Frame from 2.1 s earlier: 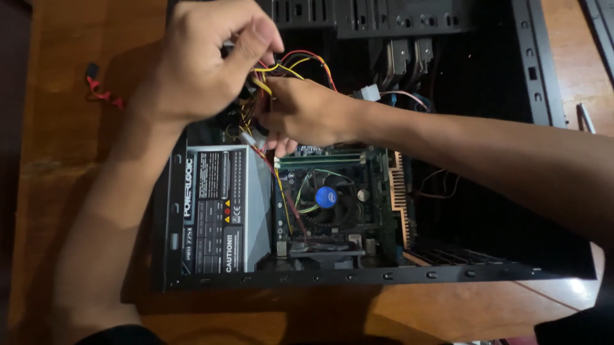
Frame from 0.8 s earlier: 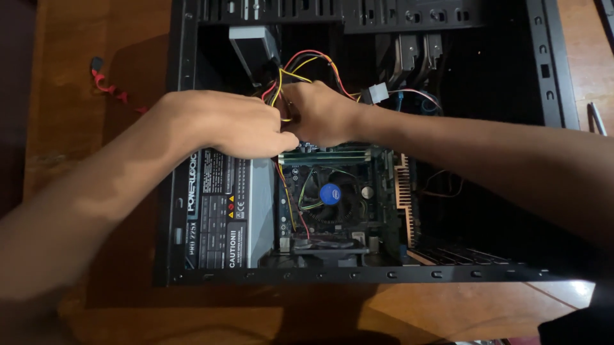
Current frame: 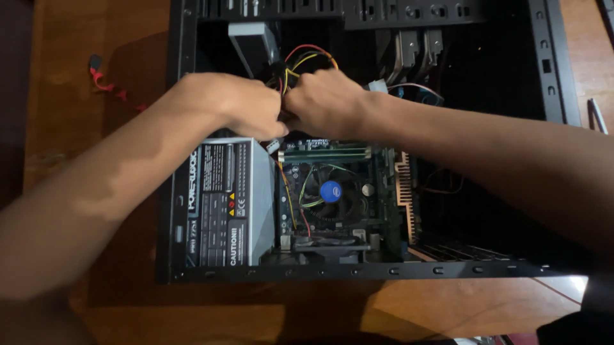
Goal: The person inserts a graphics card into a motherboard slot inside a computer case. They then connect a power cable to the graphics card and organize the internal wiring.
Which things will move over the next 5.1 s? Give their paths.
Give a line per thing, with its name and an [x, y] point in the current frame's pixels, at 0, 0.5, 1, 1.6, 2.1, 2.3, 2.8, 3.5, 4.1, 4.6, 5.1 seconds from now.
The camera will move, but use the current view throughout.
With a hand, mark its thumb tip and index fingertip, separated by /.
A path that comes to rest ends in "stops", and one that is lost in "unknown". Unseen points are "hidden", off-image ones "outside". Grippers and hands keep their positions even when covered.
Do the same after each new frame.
bundle of red, yellow and black power cables: [284, 96] [285, 98] [283, 101] [280, 108] [280, 99] [276, 102] [274, 101] [277, 107] stops
left hand: [281, 130]/[250, 140] [282, 135]/[252, 143] [287, 134]/[258, 137] [284, 112]/[251, 126] [303, 86]/[240, 93] [288, 91]/[245, 78] [270, 100]/[249, 80] [289, 106]/[271, 99] [272, 112]/[253, 121] [273, 126]/[254, 118] [275, 141]/[256, 123]
right hand: [289, 123]/[303, 117] [287, 125]/[293, 127] [288, 115]/[292, 97] [299, 121]/[298, 120] [336, 84]/[354, 64] [341, 115]/[360, 88] [340, 98]/[351, 78] [318, 126]/[341, 106] [329, 106]/[338, 104] [322, 118]/[337, 106] [324, 126]/[334, 114]

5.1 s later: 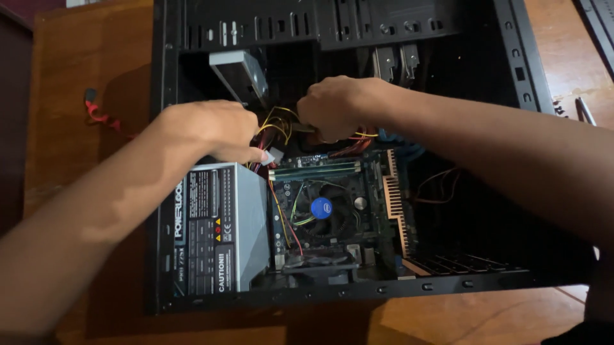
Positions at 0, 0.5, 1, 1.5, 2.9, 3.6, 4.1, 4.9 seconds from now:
bundle of red, yellow and black power cables: [267, 130] [266, 127] [271, 124] [269, 125] [279, 151] [284, 149] stops
left hand: [264, 162]/[246, 145] [268, 146]/[230, 148] [266, 126]/[235, 132] [269, 135]/[270, 108] [353, 134]/[351, 103] [360, 135]/[353, 129] [361, 124]/[349, 120] [368, 132]/[356, 131]
right hand: [314, 143]/[323, 130] [317, 132]/[333, 123] [340, 115]/[349, 116] [343, 112]/[349, 117] [414, 93]/[425, 89] [437, 91]/[422, 109] [435, 116]/[425, 129] [367, 125]/[378, 124]

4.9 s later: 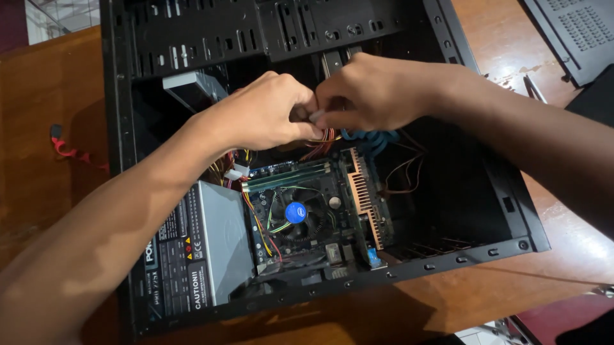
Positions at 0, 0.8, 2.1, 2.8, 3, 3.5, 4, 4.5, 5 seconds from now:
white Molex connector with thin wires: [316, 116] [325, 109] [359, 121] hidden hidden hidden hidden hidden hidden
left hand: [322, 136]/[311, 135] [332, 131]/[314, 125] [297, 132]/[292, 135] [304, 118]/[300, 97] [304, 123]/[310, 114] [320, 148]/[315, 127] [332, 143]/[326, 135] [344, 150]/[335, 137] [341, 157]/[294, 132]
right hand: [318, 129]/[331, 126] [329, 115]/[358, 119] [363, 125]/[366, 117] [359, 123]/[373, 123] [358, 122]/[358, 132] [370, 129]/[365, 136] [358, 118]/[384, 126] [380, 122]/[396, 144] [375, 99]/[393, 110]

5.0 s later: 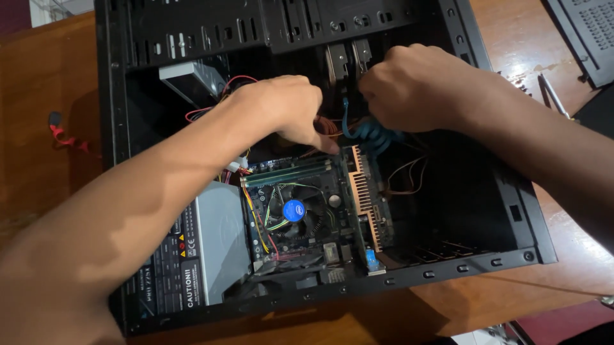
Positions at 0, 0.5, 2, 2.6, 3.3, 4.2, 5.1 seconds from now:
left hand: [341, 156]/[293, 127] [298, 124]/[302, 106] [301, 121]/[296, 112] [303, 124]/[303, 122] [303, 120]/[303, 119] [296, 120]/[297, 121] [307, 112]/[308, 107]
right hand: [379, 95]/[397, 108] [331, 93]/[326, 85] [329, 108]/[325, 97] [327, 99]/[327, 95] [324, 111]/[326, 96] [315, 95]/[321, 86] [330, 82]/[324, 78]

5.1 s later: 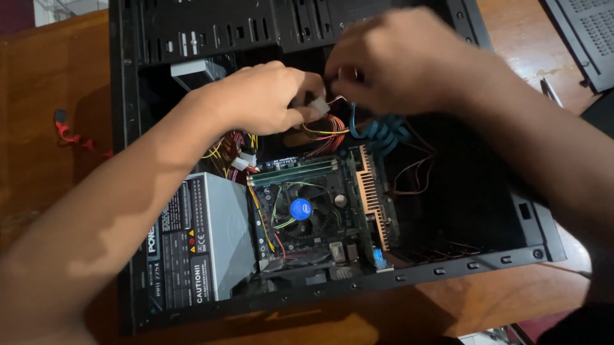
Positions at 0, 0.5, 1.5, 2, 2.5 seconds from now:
white Molex connector with thin wires: [319, 106] [323, 119] [315, 108] [300, 119] hidden
left hand: [318, 112]/[318, 108] [315, 130]/[328, 116] [317, 117]/[318, 106] [294, 123]/[281, 119] [288, 109]/[289, 117]
right hand: [342, 83]/[335, 79] [415, 40]/[420, 43] [437, 41]/[440, 45] [430, 32]/[432, 41] [435, 16]/[437, 37]

